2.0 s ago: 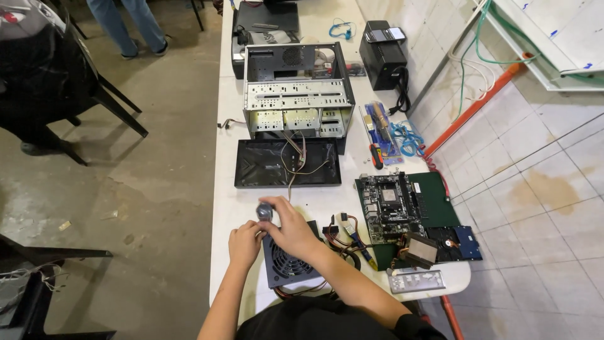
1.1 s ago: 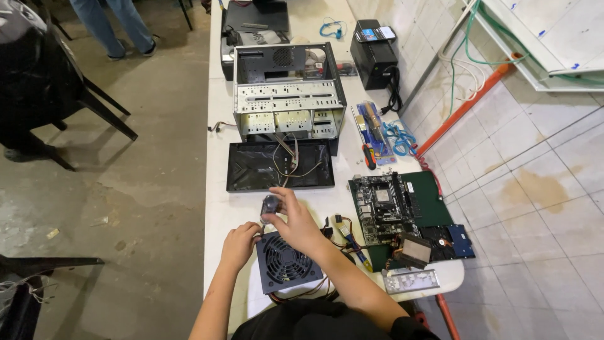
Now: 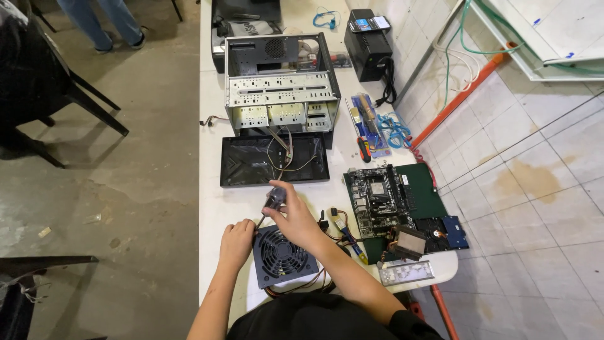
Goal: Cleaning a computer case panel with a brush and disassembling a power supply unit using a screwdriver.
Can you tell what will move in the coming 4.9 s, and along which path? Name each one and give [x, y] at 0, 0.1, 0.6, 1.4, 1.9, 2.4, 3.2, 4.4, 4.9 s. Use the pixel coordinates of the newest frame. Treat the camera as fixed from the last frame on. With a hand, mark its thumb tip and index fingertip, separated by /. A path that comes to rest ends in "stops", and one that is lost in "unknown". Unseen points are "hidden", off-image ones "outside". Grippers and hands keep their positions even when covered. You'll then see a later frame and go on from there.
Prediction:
clear-handled screwdriver: [272, 203] [277, 201] [301, 194] [296, 202] [289, 204] [296, 207] [312, 209] [311, 210] [316, 209]
right hand: [267, 209]/[273, 182] [272, 208]/[280, 181] [297, 199]/[311, 175] [292, 207]/[305, 183] [285, 208]/[298, 182] [293, 209]/[308, 185] [309, 212]/[325, 191] stops

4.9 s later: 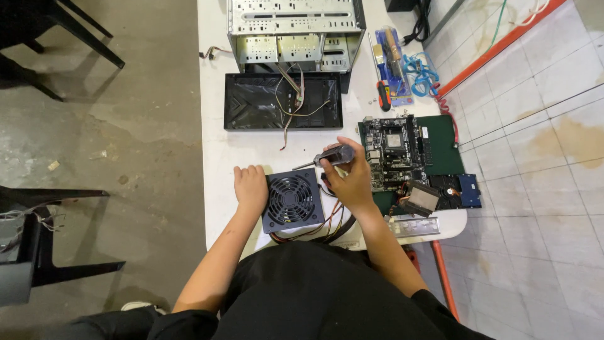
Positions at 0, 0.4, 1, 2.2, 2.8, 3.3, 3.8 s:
clear-handled screwdriver: [327, 158] [357, 157] [371, 155] [358, 220] [353, 227] [374, 201] [379, 205]
left hand: [260, 176]/[259, 176] [284, 151]/[284, 148] [302, 150]/[301, 150] [277, 225]/[280, 214] [284, 224]/[282, 214] stops
right hand: [321, 161]/[339, 140] [354, 158]/[376, 140] [371, 157]/[392, 145] [350, 224]/[378, 209] [348, 232]/[373, 217] [379, 196]/[405, 187] [391, 197]/[409, 189]

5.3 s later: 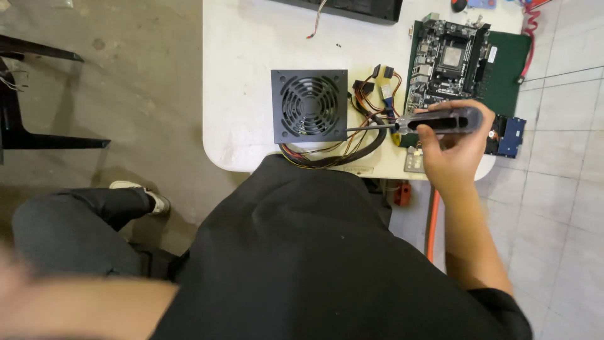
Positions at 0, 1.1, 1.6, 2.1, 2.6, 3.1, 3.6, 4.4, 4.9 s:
clear-handled screwdriver: [420, 123] [411, 159] [388, 148] [365, 172] [373, 154] [390, 166] [385, 142] [370, 157] [367, 190]
left hand: outside [342, 135]/[342, 135] [338, 144]/[336, 140] stops
right hand: [422, 122]/[454, 107] [404, 163]/[441, 156] [376, 152]/[386, 134] [341, 172]/[344, 145] [356, 152]/[379, 127] [388, 175]/[375, 163] [393, 137]/[382, 123] [399, 157]/[366, 144] [371, 200]/[355, 208]

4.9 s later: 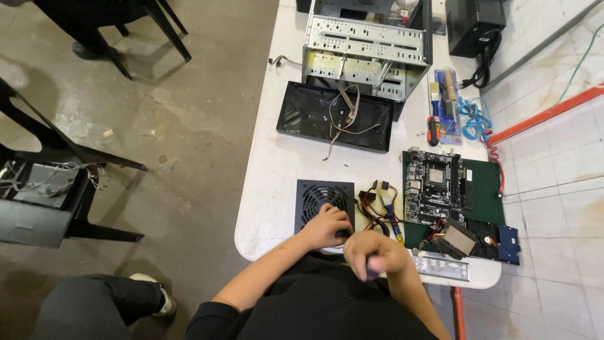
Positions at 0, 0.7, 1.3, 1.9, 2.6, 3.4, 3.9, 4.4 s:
clear-handled screwdriver: [369, 261] [373, 239] [378, 233] [373, 217] [378, 222] [380, 217] [385, 227] [392, 239]
left hand: [349, 241]/[347, 233] [347, 239]/[348, 230] [355, 255]/[358, 223] [364, 234]/[360, 221] [371, 239]/[374, 214] [370, 229]/[378, 213] [343, 252]/[353, 205] [323, 242]/[348, 211]
right hand: [371, 266]/[362, 279] [396, 245]/[363, 230] [391, 240]/[372, 225] [366, 231]/[374, 205] [372, 236]/[371, 198] [379, 222]/[378, 200] [382, 233]/[382, 216] [402, 248]/[383, 243]

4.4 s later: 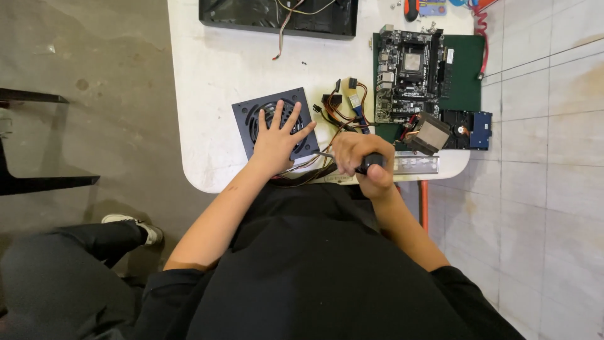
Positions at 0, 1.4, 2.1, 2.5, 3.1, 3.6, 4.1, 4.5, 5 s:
clear-handled screwdriver: [363, 161] [358, 152] [311, 158] [295, 161] [273, 160] [274, 151] [272, 149] [259, 173] hidden
left hand: [290, 162]/[313, 123] [274, 122]/[259, 96] [245, 142]/[248, 125] [262, 170]/[266, 168] [262, 164]/[263, 168] stops
right hand: [375, 173]/[353, 167] [404, 152]/[396, 159] [366, 157]/[314, 149] [335, 154]/[305, 152] [318, 148]/[298, 154] [296, 148]/[290, 136] [295, 148]/[285, 132] [288, 171]/[280, 161] [260, 200]/[257, 178]

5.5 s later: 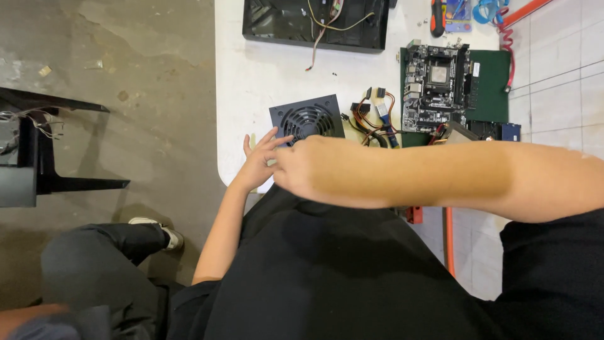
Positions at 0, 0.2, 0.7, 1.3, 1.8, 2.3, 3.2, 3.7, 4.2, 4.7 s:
clear-handled screwdriver: hidden hidden hidden hidden hidden [294, 162] [299, 148] [301, 152] [302, 157] [310, 154]
left hand: [290, 168]/[293, 160] [291, 170]/[293, 159] [300, 168]/[304, 159] [299, 174]/[303, 159] [307, 177]/[303, 151] [290, 171]/[297, 148] [301, 159]/[297, 139] [301, 167]/[298, 142] [293, 162]/[298, 140] [296, 176]/[299, 139]
right hand: [290, 175]/[295, 177] [284, 165]/[302, 168] [289, 184]/[293, 180] [293, 178]/[298, 176] [297, 178]/[298, 155] [281, 187]/[285, 148] [280, 171]/[294, 130] [297, 165]/[286, 138] [307, 166]/[291, 150] [301, 161]/[293, 112]

